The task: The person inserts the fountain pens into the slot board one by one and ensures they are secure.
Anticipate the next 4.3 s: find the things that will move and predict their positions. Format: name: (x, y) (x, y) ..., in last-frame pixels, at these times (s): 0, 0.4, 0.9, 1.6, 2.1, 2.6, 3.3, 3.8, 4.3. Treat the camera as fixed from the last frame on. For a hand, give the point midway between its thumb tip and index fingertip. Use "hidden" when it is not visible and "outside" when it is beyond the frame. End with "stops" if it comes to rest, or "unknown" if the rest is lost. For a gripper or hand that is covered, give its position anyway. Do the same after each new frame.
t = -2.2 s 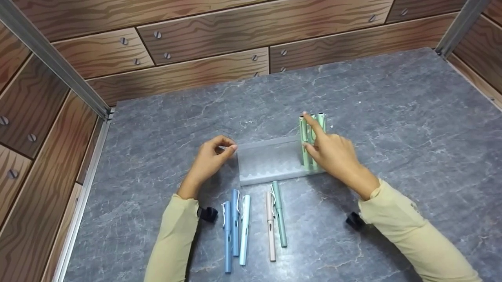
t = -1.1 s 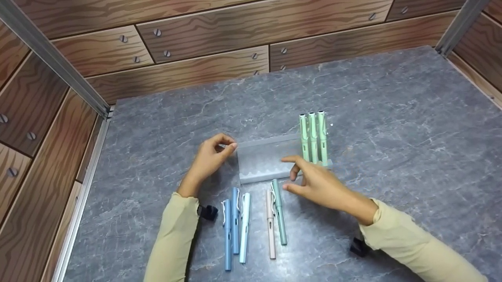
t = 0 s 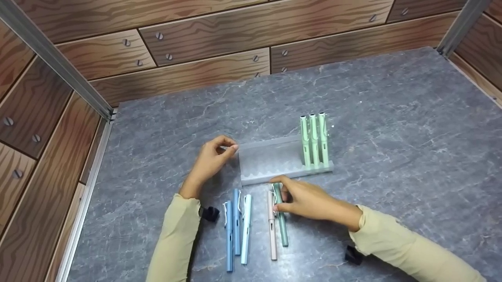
dark green fountain pen: (281, 215) (281, 215) (282, 214) (286, 217) (287, 218) (290, 218) (292, 208) (292, 193) (296, 172)
right hand: (278, 197) (279, 197) (279, 196) (281, 198) (283, 200) (283, 200) (285, 192) (289, 177) (296, 157)

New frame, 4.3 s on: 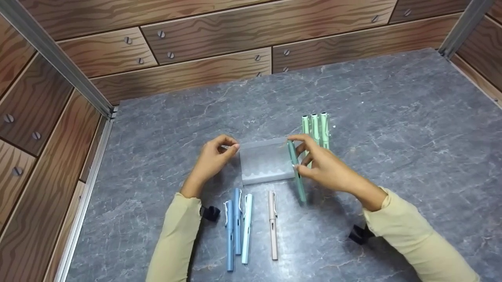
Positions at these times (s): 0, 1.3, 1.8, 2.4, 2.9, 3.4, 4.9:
dark green fountain pen: (297, 172) (299, 146) (299, 143) (299, 145) (299, 146) (298, 146) (297, 141)
right hand: (298, 157) (302, 136) (304, 134) (303, 139) stops

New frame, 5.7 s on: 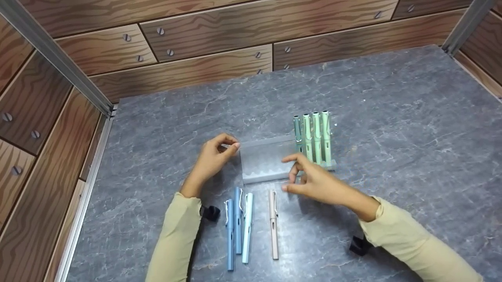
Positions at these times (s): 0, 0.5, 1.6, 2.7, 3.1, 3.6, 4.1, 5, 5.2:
pale pink fountain pen: (274, 225) (274, 225) (274, 224) (276, 218) (279, 213) (281, 211) (286, 202) (295, 166) (294, 162)
right hand: (288, 178) (282, 199) (280, 206) (280, 199) (283, 194) (285, 192) (291, 184) (302, 153) (301, 149)

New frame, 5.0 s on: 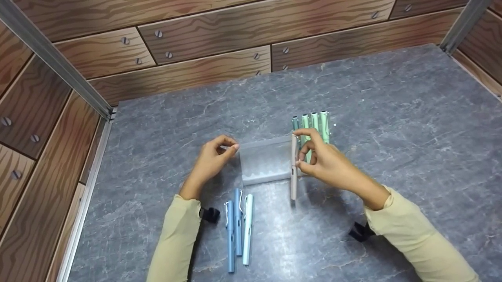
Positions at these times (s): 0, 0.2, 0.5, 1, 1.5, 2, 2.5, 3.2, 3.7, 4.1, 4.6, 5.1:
pale pink fountain pen: (294, 167) (294, 163) (293, 154) (292, 148) (292, 144) stops
right hand: (301, 153) (301, 150) (300, 142) (299, 137) (298, 135) (295, 137) (293, 138) (292, 136) (292, 136) (284, 148) (273, 168) (261, 187)

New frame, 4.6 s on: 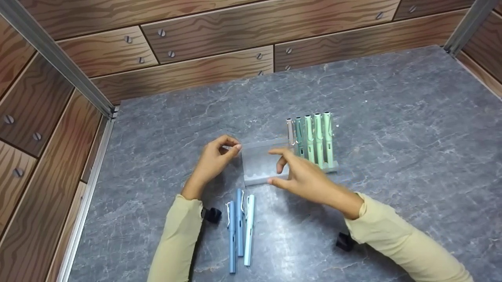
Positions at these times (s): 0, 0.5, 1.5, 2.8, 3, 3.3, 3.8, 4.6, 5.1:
light blue fountain pen: (249, 230) (249, 230) (250, 230) (251, 231) (252, 232) (253, 232) (254, 235) (256, 238) (258, 239)
right hand: (276, 169) (263, 188) (255, 207) (256, 208) (257, 210) (258, 212) (257, 213) (258, 216) (260, 218)

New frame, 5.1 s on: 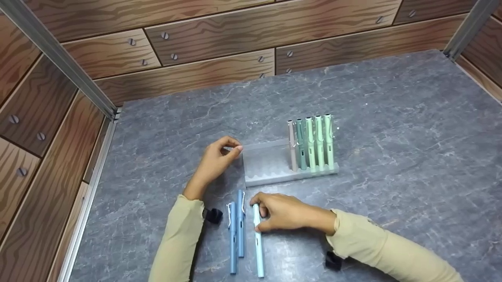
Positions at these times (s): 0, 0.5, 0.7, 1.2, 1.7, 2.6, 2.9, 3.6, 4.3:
light blue fountain pen: (258, 240) (258, 236) (256, 233) (260, 227) (266, 217) (276, 180) (282, 166) (284, 147) (285, 149)
right hand: (261, 219) (261, 214) (262, 211) (264, 205) (268, 197) (282, 162) (288, 151) (290, 135) (288, 138)

